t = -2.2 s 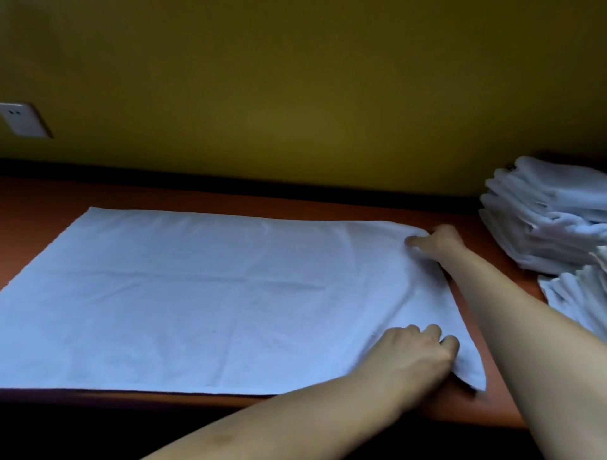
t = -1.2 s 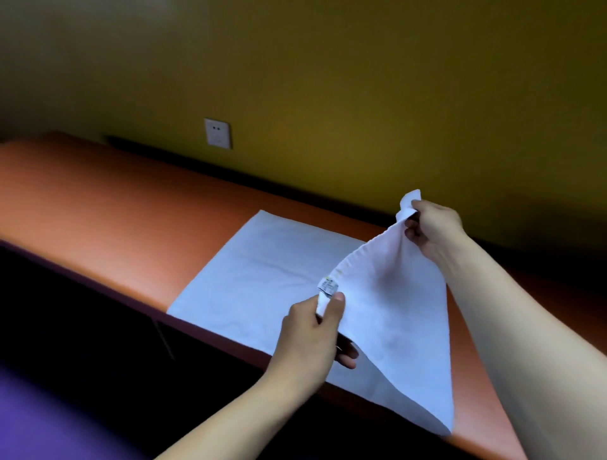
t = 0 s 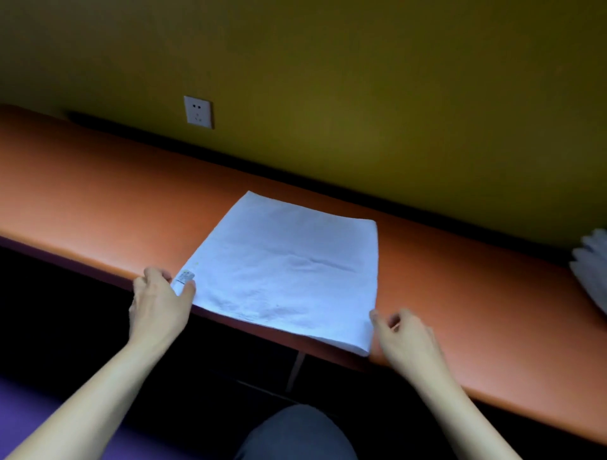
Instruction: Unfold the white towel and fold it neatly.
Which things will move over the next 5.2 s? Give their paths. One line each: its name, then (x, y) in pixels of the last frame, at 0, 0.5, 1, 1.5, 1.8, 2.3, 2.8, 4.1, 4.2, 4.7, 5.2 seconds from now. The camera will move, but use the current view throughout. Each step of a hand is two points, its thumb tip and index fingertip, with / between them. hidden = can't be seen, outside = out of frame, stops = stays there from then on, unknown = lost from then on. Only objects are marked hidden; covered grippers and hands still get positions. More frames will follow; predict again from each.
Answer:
white towel: (289, 270) (305, 277) (326, 292) (311, 273) (311, 272) (314, 271) (342, 280) (298, 279) (305, 283) (417, 271) outside
left hand: (193, 283)/(169, 281) (210, 294)/(194, 299) (224, 289)/(225, 282) (225, 237)/(220, 244) (233, 235)/(222, 232) (320, 283)/(320, 259) (316, 294)/(314, 269) (281, 286)/(254, 286) (286, 285)/(269, 281) (404, 273)/(385, 249) outside
right hand: (372, 314)/(387, 334) (415, 324)/(417, 311) (437, 296)/(440, 293) (401, 236)/(398, 243) (389, 243)/(391, 241) (391, 282)/(402, 298) (434, 267)/(431, 273) (331, 277)/(338, 277) (338, 280)/(343, 276) (447, 278)/(448, 260) outside

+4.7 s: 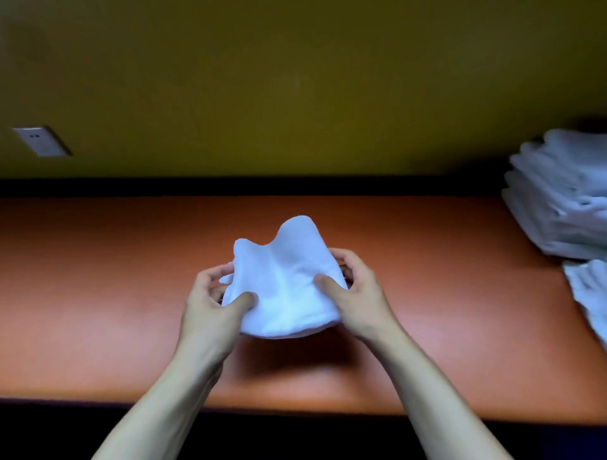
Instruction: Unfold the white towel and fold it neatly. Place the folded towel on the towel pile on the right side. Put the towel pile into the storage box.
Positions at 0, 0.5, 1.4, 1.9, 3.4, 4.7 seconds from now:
white towel: (284, 283) outside outside outside stops
stack of folded white towels: (590, 294) (590, 294) (590, 294) (590, 294) (591, 351) outside
left hand: (252, 301)/(238, 269) outside/(585, 171) outside outside outside outside
right hand: (319, 281)/(318, 258) outside outside outside outside outside

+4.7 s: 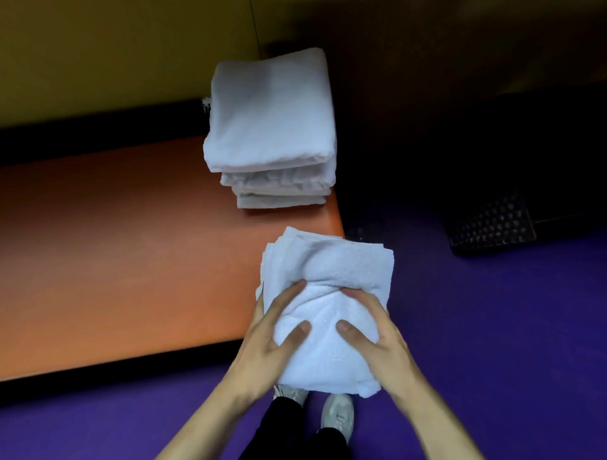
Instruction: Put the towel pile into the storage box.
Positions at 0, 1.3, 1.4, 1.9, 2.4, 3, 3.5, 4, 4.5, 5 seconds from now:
stack of folded white towels: (325, 311) (317, 323) (318, 319) (397, 290) outside outside outside (562, 160) (548, 174) (538, 181)
left hand: (308, 320)/(305, 282) (292, 329)/(296, 285) (296, 335)/(299, 286) (389, 298)/(394, 241) outside outside outside (587, 156)/(579, 140) (579, 167)/(557, 157) (565, 180)/(532, 188)
right hand: (336, 325)/(342, 291) (345, 334)/(341, 296) (348, 330)/(343, 294) (448, 312)/(440, 267) outside outside outside outside/(601, 137) (586, 158)/(581, 150) (569, 175)/(580, 153)

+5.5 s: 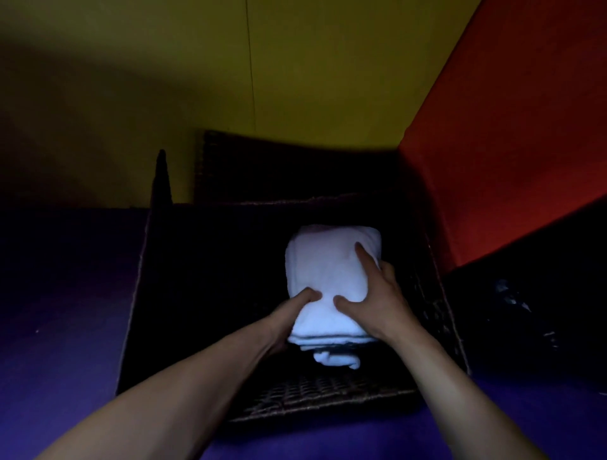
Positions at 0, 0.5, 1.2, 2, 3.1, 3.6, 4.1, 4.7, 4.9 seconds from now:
white towel: outside outside outside outside outside hidden hidden outside (187, 197)
stack of folded white towels: (332, 287) (342, 294) (365, 283) stops
stack of folded white towels with frayed corner: outside outside outside outside outside hidden hidden outside (188, 231)
left hand: (318, 297)/(323, 314) (344, 303)/(305, 264) unknown
right hand: (334, 298)/(360, 241) (351, 302)/(368, 259) (113, 144)/(155, 16) unknown

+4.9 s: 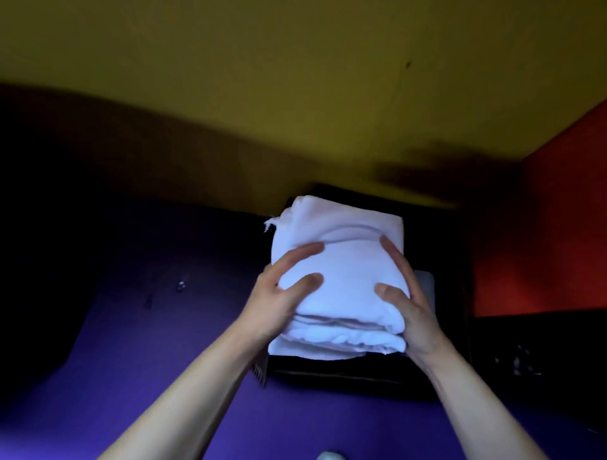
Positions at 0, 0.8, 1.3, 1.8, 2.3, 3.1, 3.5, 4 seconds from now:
white towel: (340, 266) (343, 286) (340, 281) (324, 299) (321, 305) hidden hidden hidden
stack of folded white towels with frayed corner: (337, 282) (338, 302) (335, 301) (324, 307) (320, 311) hidden hidden hidden
dark brown woven box lid: (261, 365) (261, 365) (261, 365) (261, 365) (288, 333) (334, 407) (378, 372) (379, 368)
left hand: (320, 278)/(324, 250) (329, 304)/(333, 282) (330, 295)/(333, 275) (317, 298)/(309, 273) (285, 301)/(270, 272) (323, 366)/(351, 334) (343, 377)/(344, 341) (338, 373)/(345, 332)
right hand: (371, 287)/(379, 242) (366, 302)/(372, 269) (359, 294)/(362, 266) (334, 313)/(340, 281) (341, 316)/(346, 286) (453, 284)/(439, 284) (478, 363)/(479, 359) (476, 362)/(476, 355)

